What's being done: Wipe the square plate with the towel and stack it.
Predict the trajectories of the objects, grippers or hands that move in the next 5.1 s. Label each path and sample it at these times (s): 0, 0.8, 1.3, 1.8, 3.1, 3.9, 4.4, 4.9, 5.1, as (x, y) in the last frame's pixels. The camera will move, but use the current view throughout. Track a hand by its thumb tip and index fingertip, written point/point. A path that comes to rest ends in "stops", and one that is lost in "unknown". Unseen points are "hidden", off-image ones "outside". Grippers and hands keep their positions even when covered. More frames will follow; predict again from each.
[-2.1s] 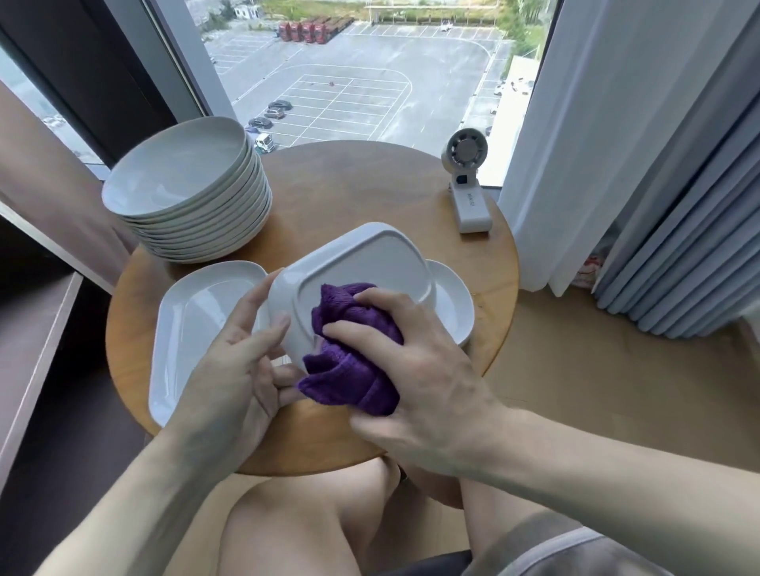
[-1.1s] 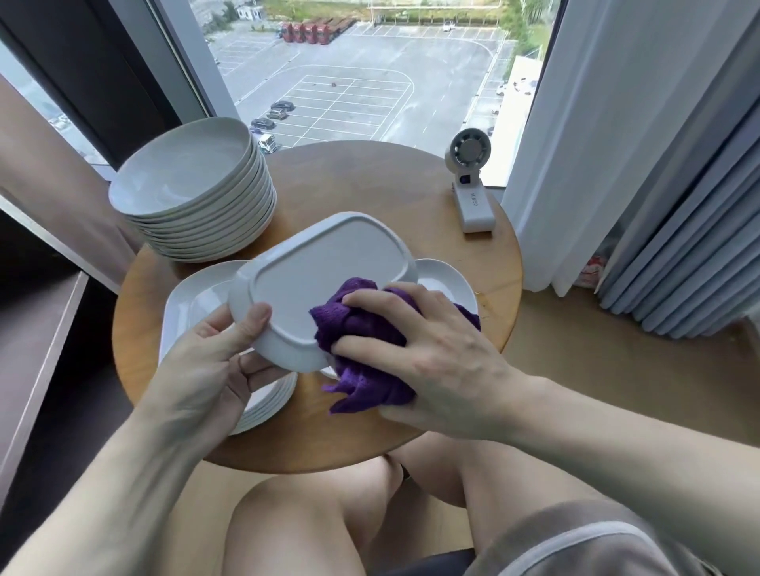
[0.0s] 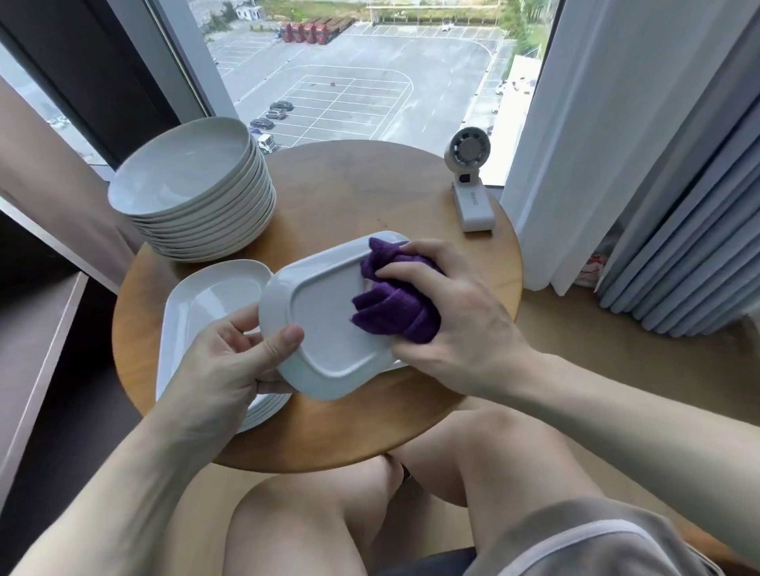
purple towel: (397, 295) (422, 283) (419, 285) (416, 287) (408, 297) (405, 303) (393, 324) (367, 356) (376, 339)
white rounded rectangular plate: (342, 316) (280, 258) (283, 300) (226, 330) (212, 337) (210, 346) stops
white rounded rectangular plate: (374, 321) (374, 321) (374, 321) (374, 321) (374, 321) (374, 321) (387, 327) (425, 333) (423, 333)
left hand: (292, 329)/(312, 303) (272, 321)/(274, 317) (278, 331)/(288, 320) (258, 377)/(276, 285) (287, 371)/(263, 334) (353, 382)/(329, 352) (357, 394)/(326, 332) (375, 397)/(341, 345) (390, 406)/(331, 384)
right hand: (391, 340)/(378, 274) (409, 304)/(412, 257) (410, 308)/(409, 264) (409, 311)/(408, 266) (404, 325)/(401, 278) (402, 332)/(401, 293) (400, 356)/(389, 312) (359, 391)/(355, 345) (365, 371)/(367, 320)

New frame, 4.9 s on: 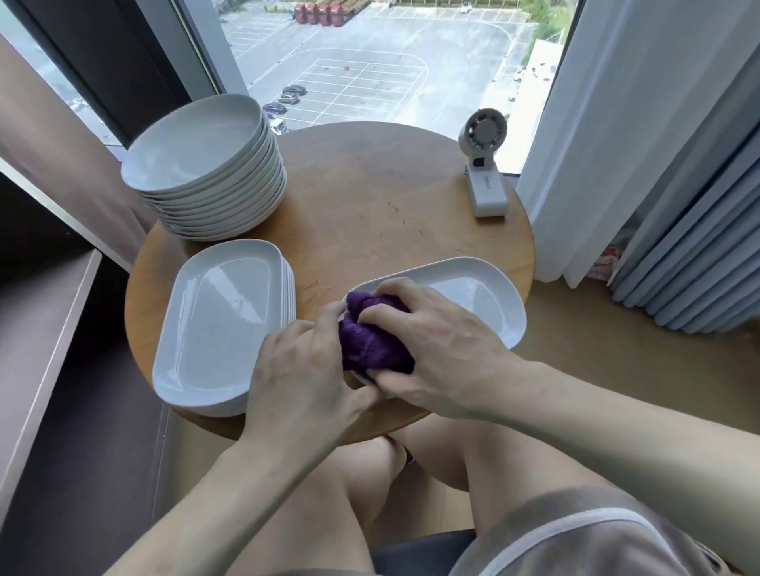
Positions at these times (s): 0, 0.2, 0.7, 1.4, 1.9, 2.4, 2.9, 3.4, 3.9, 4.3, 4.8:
purple towel: (374, 336) (384, 320) (375, 327) (432, 288) (388, 318) (435, 312) (384, 334) (429, 292) (403, 314) (426, 280) (422, 283)
white rounded rectangular plate: (433, 315) (432, 315) (435, 314) (416, 321) (434, 316) (420, 319) (434, 316) (420, 322) (426, 318) (407, 318) (393, 306)
left hand: (381, 377)/(348, 325) (396, 386)/(337, 364) (389, 375)/(348, 314) (396, 382)/(355, 338) (393, 385)/(349, 342) (397, 383)/(352, 341) (396, 381)/(353, 310) (399, 385)/(351, 278) (399, 381)/(354, 313) (386, 375)/(339, 317) (356, 373)/(344, 293)
right hand: (366, 370)/(363, 325) (372, 350)/(375, 301) (371, 368)/(365, 318) (430, 315)/(435, 280) (389, 357)/(389, 314) (418, 336)/(447, 301) (383, 369)/(377, 328) (421, 324)/(435, 281) (402, 354)/(399, 316) (413, 309)/(420, 277) (413, 313)/(412, 276)

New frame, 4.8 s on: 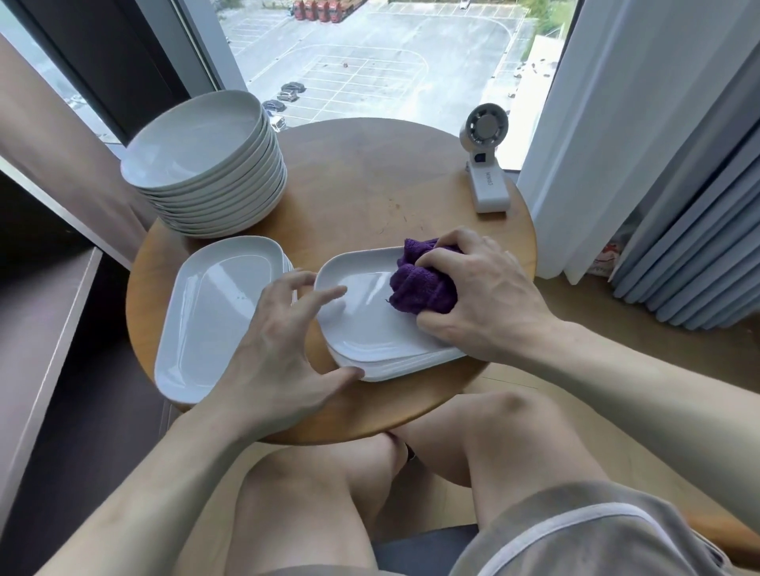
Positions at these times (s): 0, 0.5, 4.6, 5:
purple towel: (423, 279) (417, 272) (384, 260) (460, 241)
white rounded rectangular plate: (394, 303) (389, 300) (375, 289) (388, 287)
left hand: (358, 370)/(345, 290) (324, 318)/(328, 294) (364, 342)/(370, 294) (358, 333)/(358, 287)
right hand: (415, 310)/(413, 273) (408, 300)/(407, 260) (372, 306)/(363, 225) (435, 241)/(431, 205)

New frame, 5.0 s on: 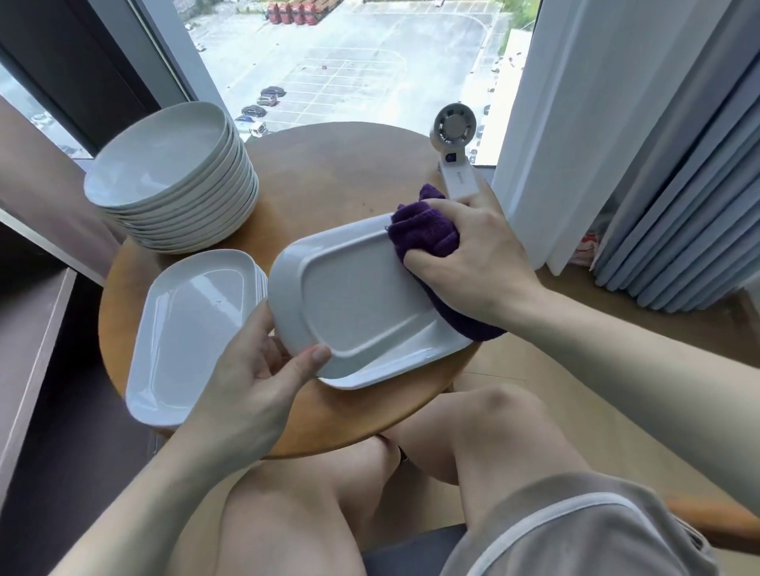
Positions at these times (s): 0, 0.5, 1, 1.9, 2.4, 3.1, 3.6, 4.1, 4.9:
purple towel: (430, 243) (381, 271) (350, 314) (355, 303) (413, 264) (416, 272) (412, 272) (408, 276) (378, 291)
white rounded rectangular plate: (359, 295) (310, 275) (316, 261) (332, 288) (339, 284) (260, 225) (200, 297) (199, 327) (191, 334)
left hand: (330, 343)/(328, 296) (282, 316)/(282, 275) (277, 312)/(283, 268) (303, 333)/(309, 281) (301, 331)/(304, 278) (208, 304)/(206, 286) (188, 374)/(199, 336) (214, 405)/(254, 313) (349, 382)/(319, 359)
right hand: (405, 245)/(400, 209) (368, 309)/(359, 249) (335, 358)/(328, 289) (343, 352)/(330, 276) (389, 260)/(395, 219) (389, 259)/(393, 232) (386, 261)/(391, 233) (383, 265)/(388, 233) (367, 340)/(369, 267)

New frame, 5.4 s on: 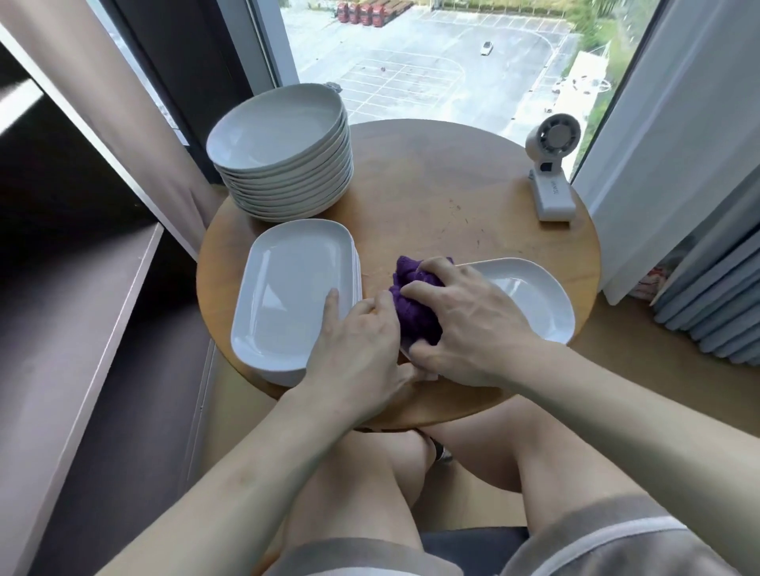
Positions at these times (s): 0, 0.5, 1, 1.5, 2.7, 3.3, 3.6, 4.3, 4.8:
purple towel: (418, 303) (431, 324) (507, 286) (454, 309) (480, 287) (450, 301) (484, 265) (522, 240) (569, 213)
white rounded rectangular plate: (489, 311) (484, 307) (473, 310) (482, 309) (466, 290) (488, 278) (466, 285) (463, 280) (464, 272)
left hand: (436, 361)/(392, 303) (440, 360)/(400, 289) (436, 359)/(401, 290) (456, 369)/(403, 295) (447, 346)/(419, 279) (450, 343)/(420, 250) (452, 344)/(422, 291) (449, 329)/(416, 296) (432, 295)/(394, 292)
right hand: (406, 340)/(404, 305) (432, 364)/(418, 331) (509, 312)/(498, 281) (458, 349)/(447, 304) (486, 322)/(469, 278) (453, 342)/(442, 290) (481, 295)/(478, 252) (507, 252)/(513, 222) (561, 201)/(564, 194)

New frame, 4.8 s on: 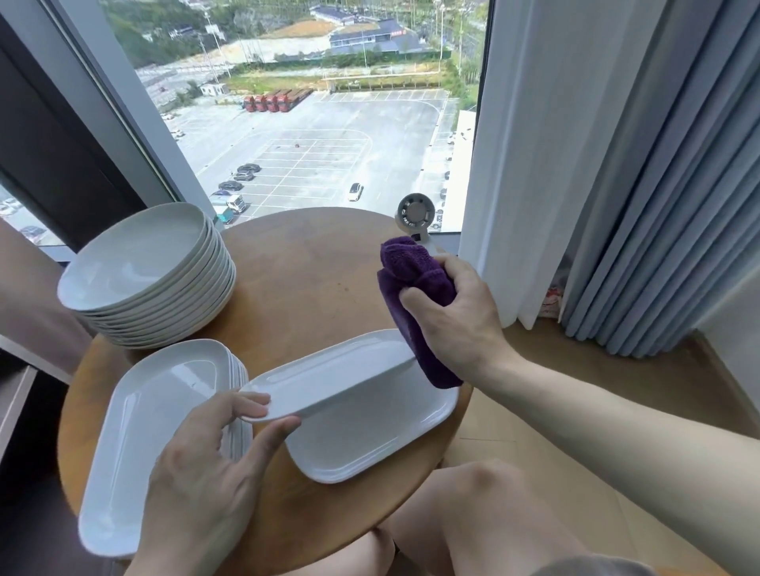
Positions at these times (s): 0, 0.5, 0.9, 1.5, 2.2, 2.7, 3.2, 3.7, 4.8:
purple towel: (416, 297) (426, 289) (407, 306) (304, 433) (391, 318) (306, 441) (390, 317) (393, 338) (293, 441)
white rounded rectangular plate: (332, 375) (323, 360) (312, 349) (331, 336) (327, 380) (322, 357) (332, 403) (336, 412) hidden
left hand: (295, 415)/(264, 414) (252, 399)/(248, 416) (239, 396)/(256, 391) (281, 416)/(301, 391) (263, 408)/(286, 408) (252, 408)/(273, 401) (250, 414)/(278, 410) (252, 414)/(282, 405) unknown
right hand: (403, 290)/(410, 279) (413, 275)/(418, 261) (390, 299)/(394, 271) (315, 469)/(280, 424) (377, 320)/(374, 285) (318, 496)/(285, 440) (378, 333)/(375, 288) (377, 339)/(378, 314) (298, 497)/(280, 424)

